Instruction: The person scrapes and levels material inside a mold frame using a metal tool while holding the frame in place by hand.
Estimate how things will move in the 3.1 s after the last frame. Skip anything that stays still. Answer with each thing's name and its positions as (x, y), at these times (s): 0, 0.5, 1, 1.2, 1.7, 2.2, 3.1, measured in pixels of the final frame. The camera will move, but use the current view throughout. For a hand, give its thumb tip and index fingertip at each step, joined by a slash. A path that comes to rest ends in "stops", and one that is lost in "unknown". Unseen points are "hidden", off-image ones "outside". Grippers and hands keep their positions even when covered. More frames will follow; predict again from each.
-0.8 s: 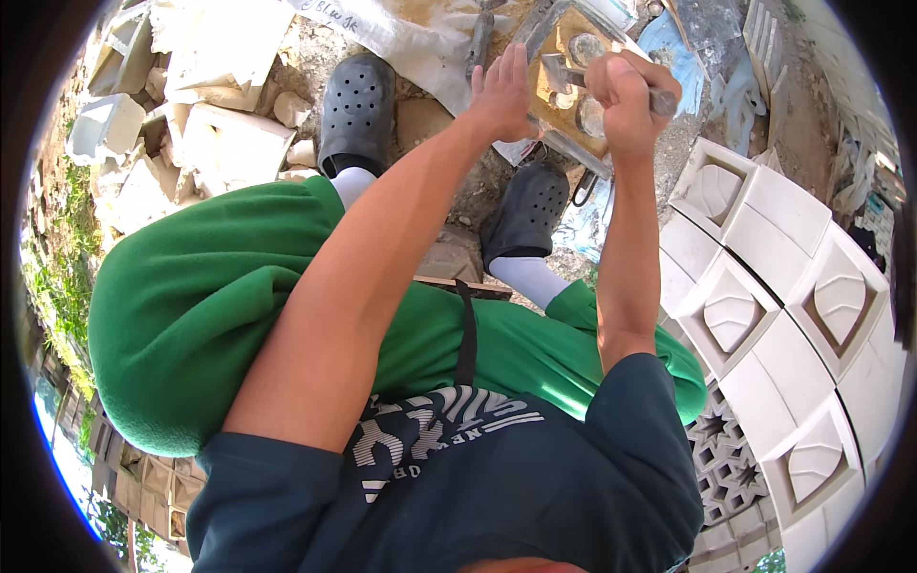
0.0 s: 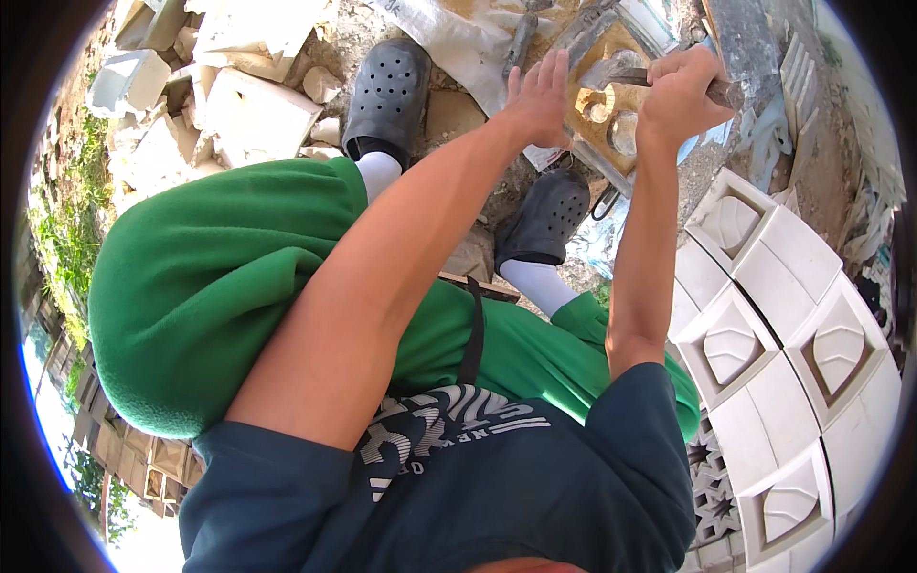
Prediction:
metal scraper with dark handle: (648, 79) (660, 93) (676, 135) (666, 124) (666, 113) (665, 106) (671, 105)
right hand: (704, 51)/(678, 79) (760, 100)/(721, 119) (733, 154)/(711, 177) (706, 126)/(698, 154) (697, 92)/(688, 123) (724, 77)/(719, 118) (727, 68)/(715, 112)

